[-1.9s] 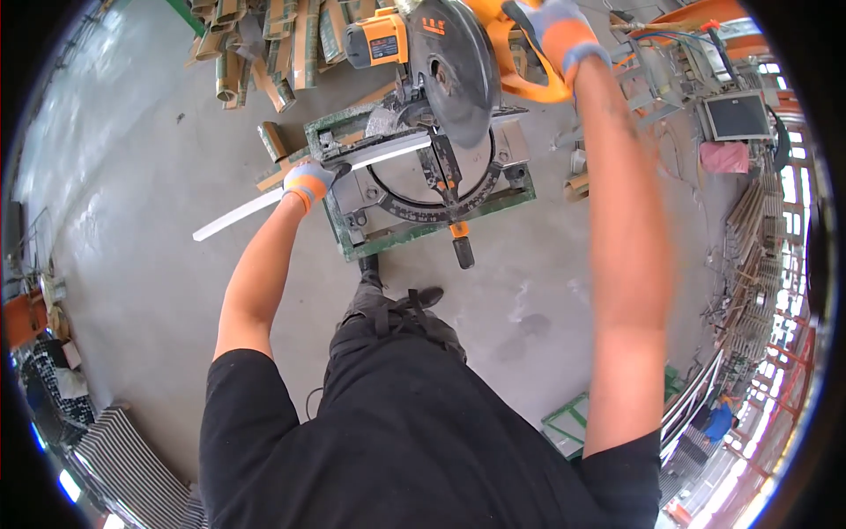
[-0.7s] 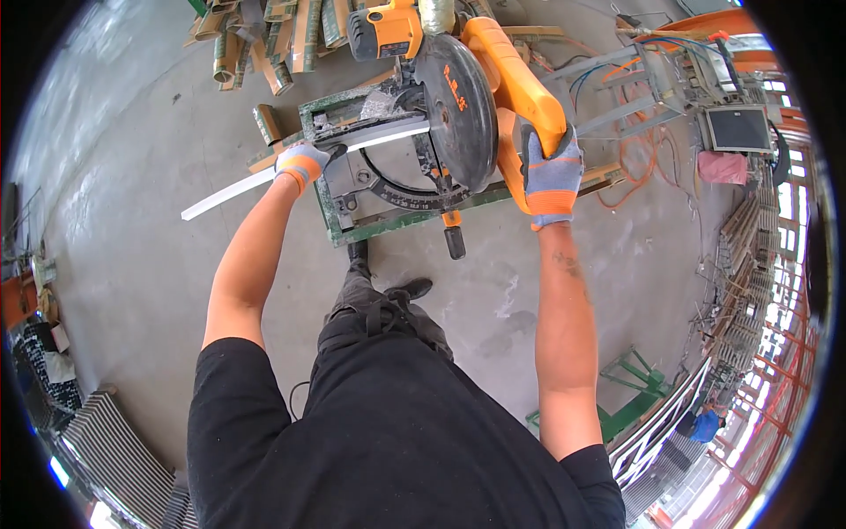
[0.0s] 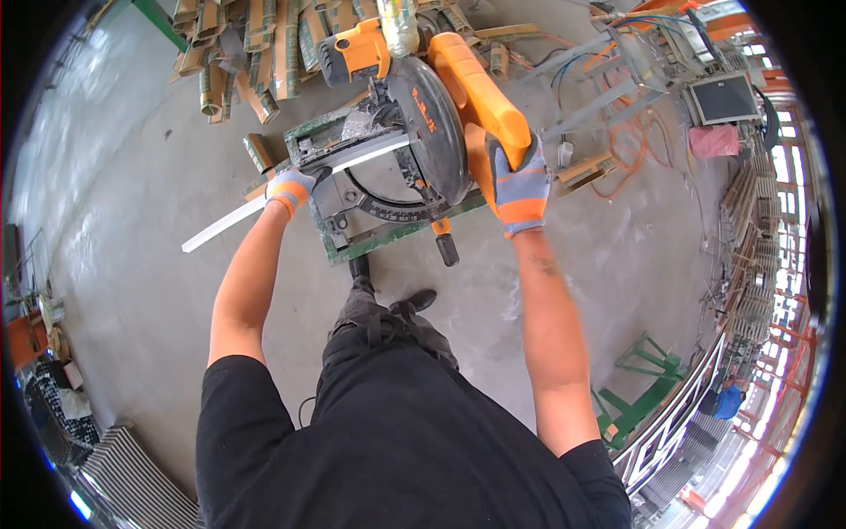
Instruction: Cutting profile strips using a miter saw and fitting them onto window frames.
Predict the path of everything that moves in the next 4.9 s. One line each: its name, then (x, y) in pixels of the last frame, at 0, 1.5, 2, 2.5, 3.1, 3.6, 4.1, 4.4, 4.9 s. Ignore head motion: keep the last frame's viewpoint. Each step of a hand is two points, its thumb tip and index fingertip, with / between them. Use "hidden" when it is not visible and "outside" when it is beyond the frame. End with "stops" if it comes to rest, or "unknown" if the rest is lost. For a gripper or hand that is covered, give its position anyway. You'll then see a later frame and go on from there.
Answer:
orange miter saw head: (452, 112) (391, 14) (391, 14) hidden hidden hidden hidden hidden hidden
long white profile strip: (293, 186) hidden (512, 289) (645, 361) (650, 439) stops
left hand: (323, 170)/(307, 167) (341, 250)/(339, 243) (511, 304)/(504, 298) (649, 362)/(645, 361) (663, 392)/(660, 391) (673, 399)/(672, 400) (668, 412)/(668, 413) (666, 413)/(666, 414) (651, 441)/(656, 440)
right hand: (496, 145)/(521, 132) (526, 290)/(532, 279) (556, 388)/(549, 389) (607, 407)/(610, 409) (647, 431)/(643, 431) (656, 431)/(653, 432) (650, 431)/(644, 433) stops

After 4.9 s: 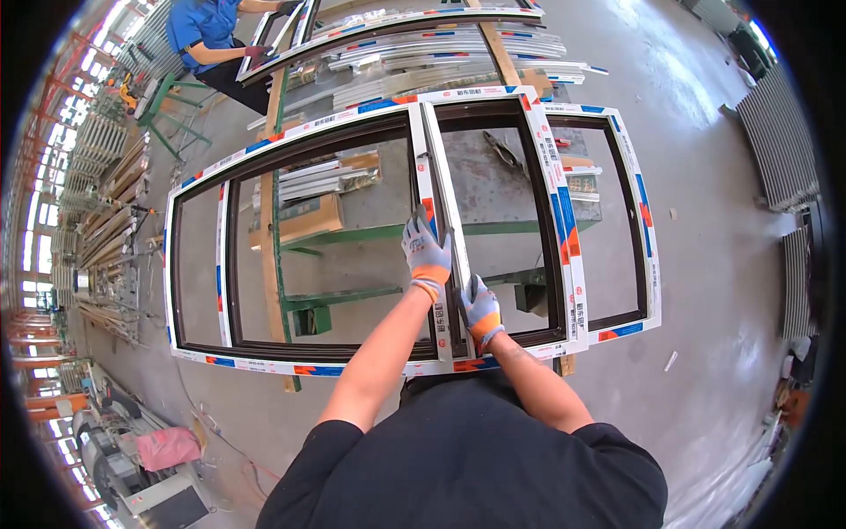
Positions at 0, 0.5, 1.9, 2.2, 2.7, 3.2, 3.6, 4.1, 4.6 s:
right hand: (457, 289)/(474, 273) (450, 297)/(456, 270) (411, 170)/(439, 165) (412, 172)/(435, 167) (427, 158)/(431, 150) (414, 130)/(414, 140) (431, 202)/(432, 212) (422, 206)/(431, 211) (432, 223)/(437, 230)

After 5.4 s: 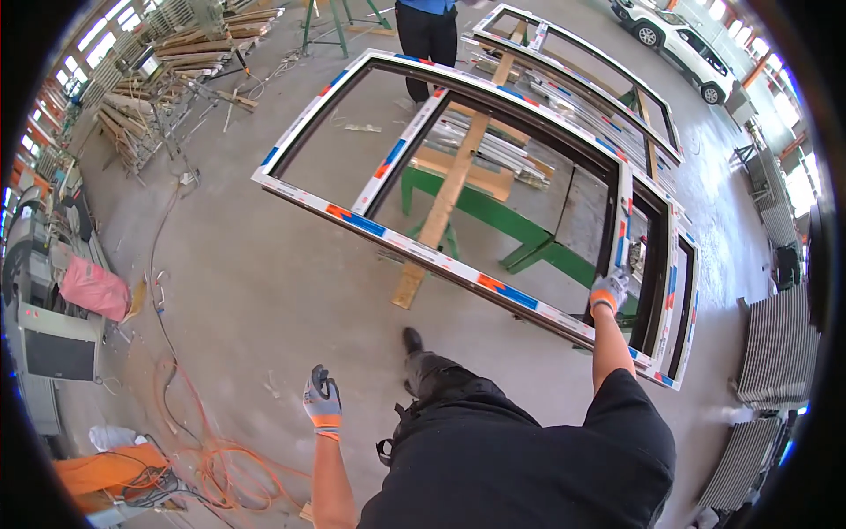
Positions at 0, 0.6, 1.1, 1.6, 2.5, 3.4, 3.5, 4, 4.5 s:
large white window frame: (509, 198) (486, 168) (455, 159) (440, 164) (464, 174) (469, 187) (472, 187) (483, 171) (483, 170)
left hand: (331, 380)/(320, 368) (273, 409)/(272, 413) (203, 298)/(203, 302) (251, 160)/(254, 162) (438, 101)/(439, 101) (462, 104)/(474, 96) (460, 105)/(473, 95) (462, 108)/(462, 100) (459, 103)/(461, 96)
right hand: (608, 273)/(622, 269) (403, 209)/(414, 199) (319, 198)/(331, 199) (315, 202)/(325, 200) (334, 112)/(341, 117) (334, 111)/(334, 121) stops

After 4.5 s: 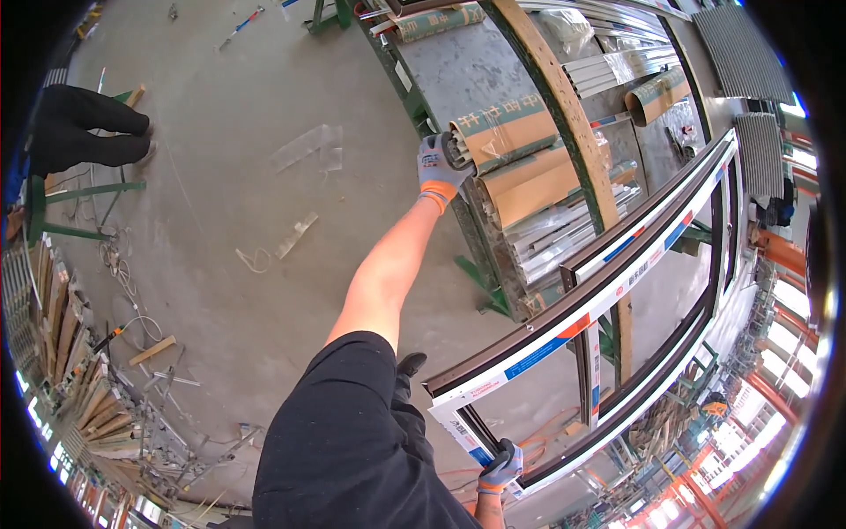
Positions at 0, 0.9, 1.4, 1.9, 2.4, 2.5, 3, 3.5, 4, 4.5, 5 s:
large white window frame: (641, 311) (629, 311) (611, 308) (614, 277) (637, 241) stops
bunch of short white profile strips: (459, 145) (439, 144) (361, 180) (551, 419) (509, 508) (516, 505) (575, 473) (648, 418) (689, 352) (690, 326) (718, 276)
short white profile strip: hidden hidden hidden hidden hidden hidden hidden hidden (702, 344) (717, 285) (714, 280)
left hand: (472, 163)/(452, 139) (422, 135)/(423, 139) (321, 199)/(325, 195) (510, 440)/(514, 412) (517, 513)/(519, 506) (525, 510)/(527, 502) (577, 472)/(581, 469) (649, 417)/(650, 414) (683, 359)/(691, 343) (687, 341)/(689, 334) (716, 300)/(715, 288)
right hand: (506, 450)/(503, 443) (500, 450)/(501, 445) (495, 447)/(504, 442) (515, 480)/(539, 476) (498, 510)/(509, 507) (504, 506)/(512, 503) (569, 474)/(574, 471) (645, 422)/(648, 414) (701, 350)/(702, 341) (718, 289)/(719, 280) (714, 291)/(711, 287)

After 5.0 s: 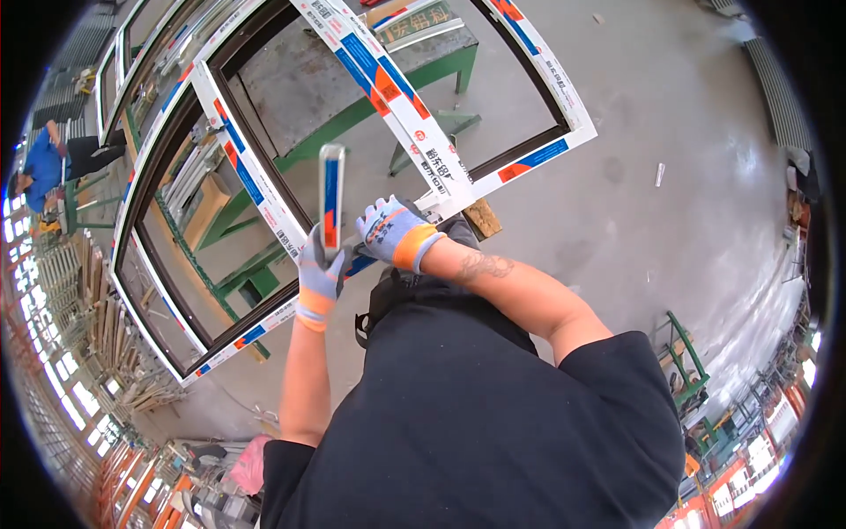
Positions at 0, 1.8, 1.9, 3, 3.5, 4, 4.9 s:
large white window frame: (225, 198) (225, 198) (225, 198) (225, 198) (225, 198) (212, 238) (293, 161)
bunch of short white profile strips: (332, 201) (293, 214) (294, 211) (377, 134) (309, 104) (289, 112) (485, 67)
short white profile strip: (403, 214) (332, 179) (333, 179) (578, 153) (707, 156) (656, 45) outside
left hand: (342, 253)/(331, 227) (337, 224)/(314, 233) (337, 223)/(314, 232) (408, 174)/(387, 169) (328, 110)/(325, 123) (316, 110)/(318, 125) (525, 61)/(512, 71)
right hand: (369, 237)/(372, 227) (436, 191)/(437, 184) (426, 187)/(424, 180) (583, 142)/(574, 147) (708, 140)/(705, 144) (653, 38)/(652, 40) outside

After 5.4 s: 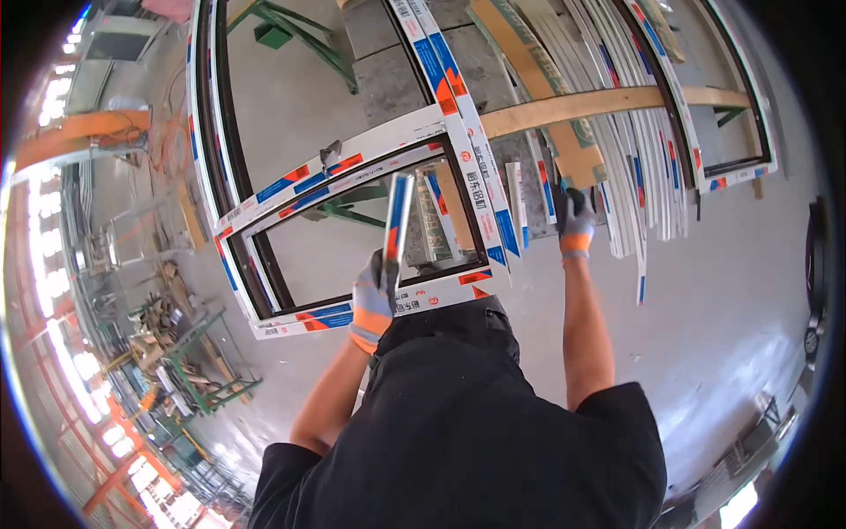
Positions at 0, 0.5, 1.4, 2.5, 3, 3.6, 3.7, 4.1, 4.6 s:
bunch of short white profile strips: (397, 231) (495, 186) (483, 206) (486, 200) (496, 182) (497, 178) (492, 178) (565, 209) (543, 186)
short white profile strip: hidden (460, 192) (460, 195) (469, 199) (473, 201) (474, 169) (462, 169) (442, 181) (426, 188)
left hand: (394, 262)/(393, 260) (458, 242)/(451, 223) (469, 217)/(466, 194) (473, 285)/(471, 271) (473, 284)/(474, 267) (485, 231)/(487, 208) (484, 238)/(479, 206) (459, 227)/(447, 204) (442, 216)/(431, 204)
right hand: (559, 198)/(561, 192) (478, 201)/(481, 205) (479, 246)/(494, 214) (486, 233)/(502, 187) (498, 220)/(511, 183) (478, 214)/(503, 185) (477, 216)/(503, 190) (548, 223)/(558, 226) (532, 210)/(544, 194)

